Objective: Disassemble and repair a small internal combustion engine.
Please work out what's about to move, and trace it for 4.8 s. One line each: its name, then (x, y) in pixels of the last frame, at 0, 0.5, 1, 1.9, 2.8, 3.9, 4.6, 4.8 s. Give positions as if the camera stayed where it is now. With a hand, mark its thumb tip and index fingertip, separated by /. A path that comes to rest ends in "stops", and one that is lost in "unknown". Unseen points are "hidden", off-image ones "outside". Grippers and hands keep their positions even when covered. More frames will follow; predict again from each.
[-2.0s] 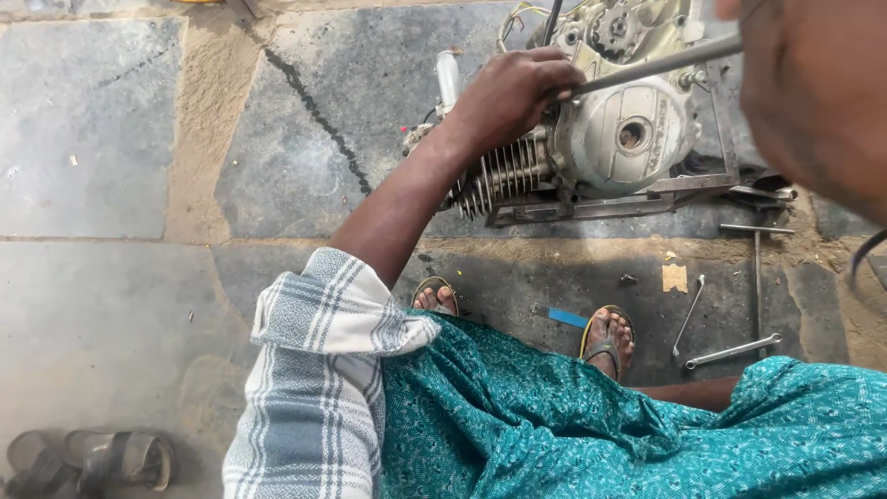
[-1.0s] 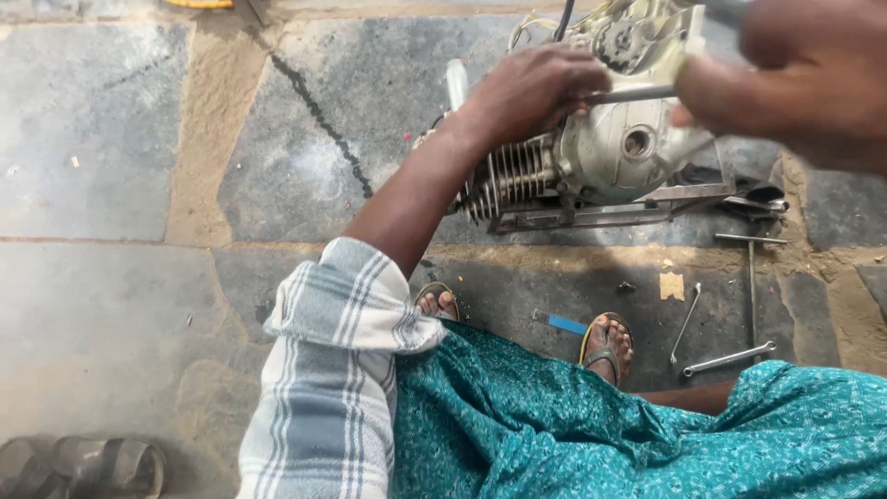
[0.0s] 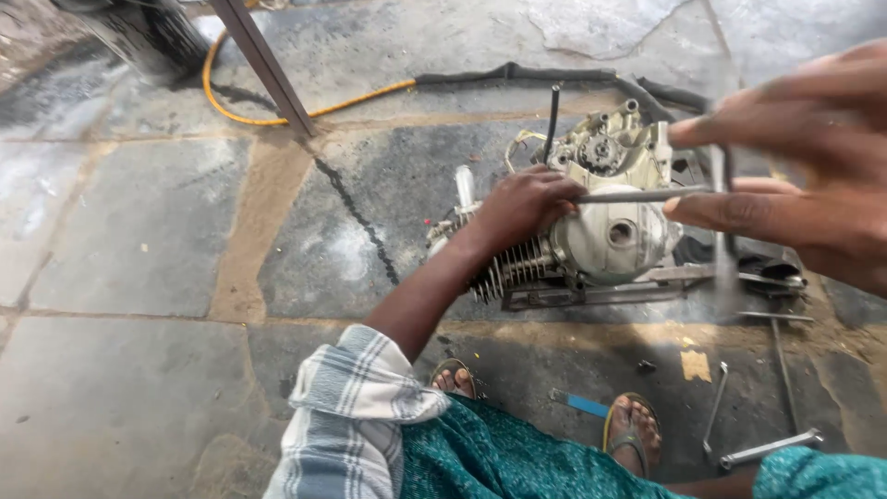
large steel T-handle socket wrench: (665, 194) (642, 184) (646, 183) (653, 171) (653, 175) (630, 182) (652, 196) (658, 209)
left hand: (579, 201)/(580, 199) (579, 203)/(574, 197) (590, 208)/(560, 188) (580, 188)/(560, 188) (593, 201)/(561, 187) (581, 203)/(571, 190) (580, 208)/(559, 196) (573, 201)/(568, 201)
right hand: (711, 222)/(673, 210) (693, 205)/(673, 199) (698, 189)/(678, 155) (683, 228)/(679, 199) (686, 191)/(679, 173) (664, 187)/(655, 165) (688, 224)/(667, 188) (684, 245)/(689, 215)

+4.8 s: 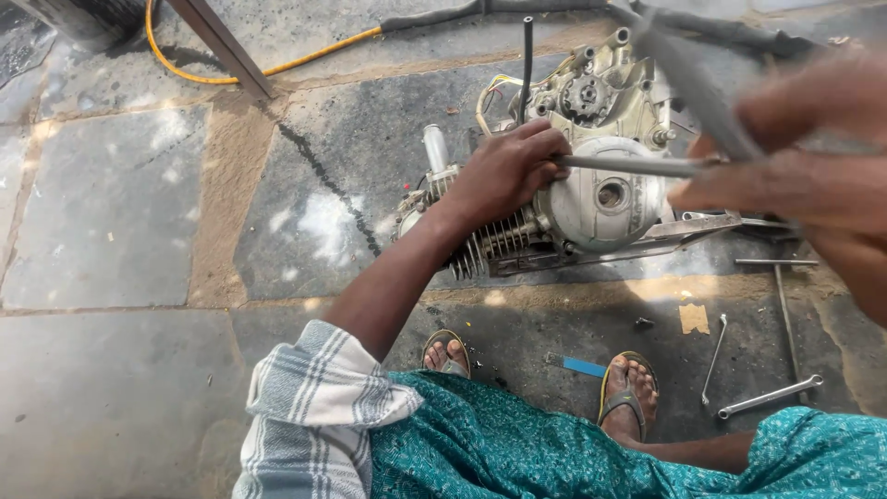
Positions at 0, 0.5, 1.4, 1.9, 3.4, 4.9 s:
large steel T-handle socket wrench: (663, 168) (660, 170) hidden hidden (751, 276) (744, 287)
left hand: (565, 164)/(559, 164) (572, 175)/(563, 169) (574, 155)/(596, 141) (548, 167)/(537, 159) (545, 145)/(520, 171) (547, 151)/(527, 175)
right hand: (693, 210)/(698, 174) (676, 214)/(692, 128) unknown

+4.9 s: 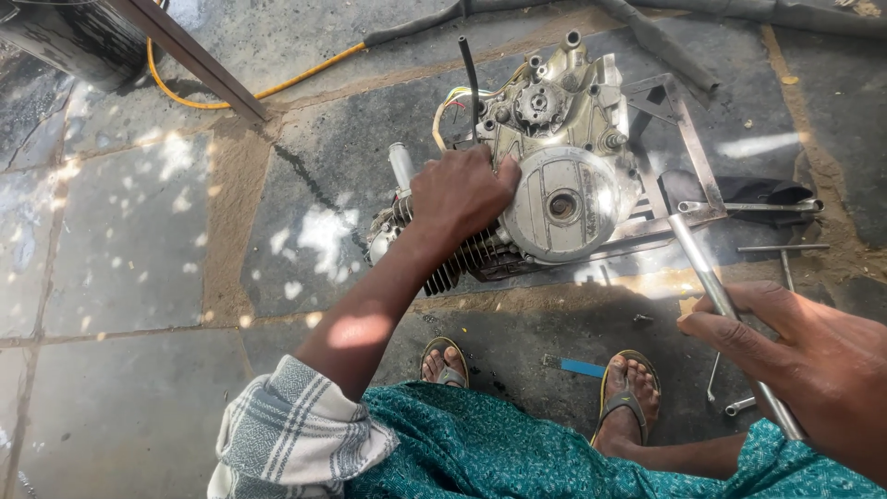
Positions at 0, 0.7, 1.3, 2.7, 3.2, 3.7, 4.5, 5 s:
large steel T-handle socket wrench: (718, 294) (717, 292) (731, 289) hidden hidden (796, 293) (765, 268) (777, 219)
left hand: (501, 161)/(482, 188) (502, 163)/(482, 194) (492, 160)/(480, 195) (628, 341)/(628, 339) (660, 326)/(653, 313) (638, 278)/(638, 264) (599, 229)/(626, 217) (616, 211)/(629, 218)

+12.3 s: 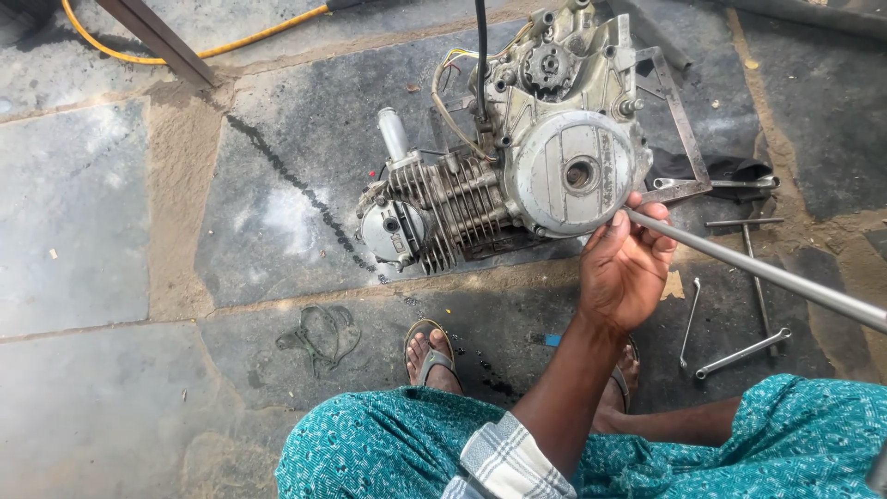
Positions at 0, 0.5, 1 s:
large steel T-handle socket wrench: (776, 276) (800, 250) (807, 247)
left hand: (621, 215)/(636, 203) (618, 218)/(634, 203) (628, 210)/(610, 208)

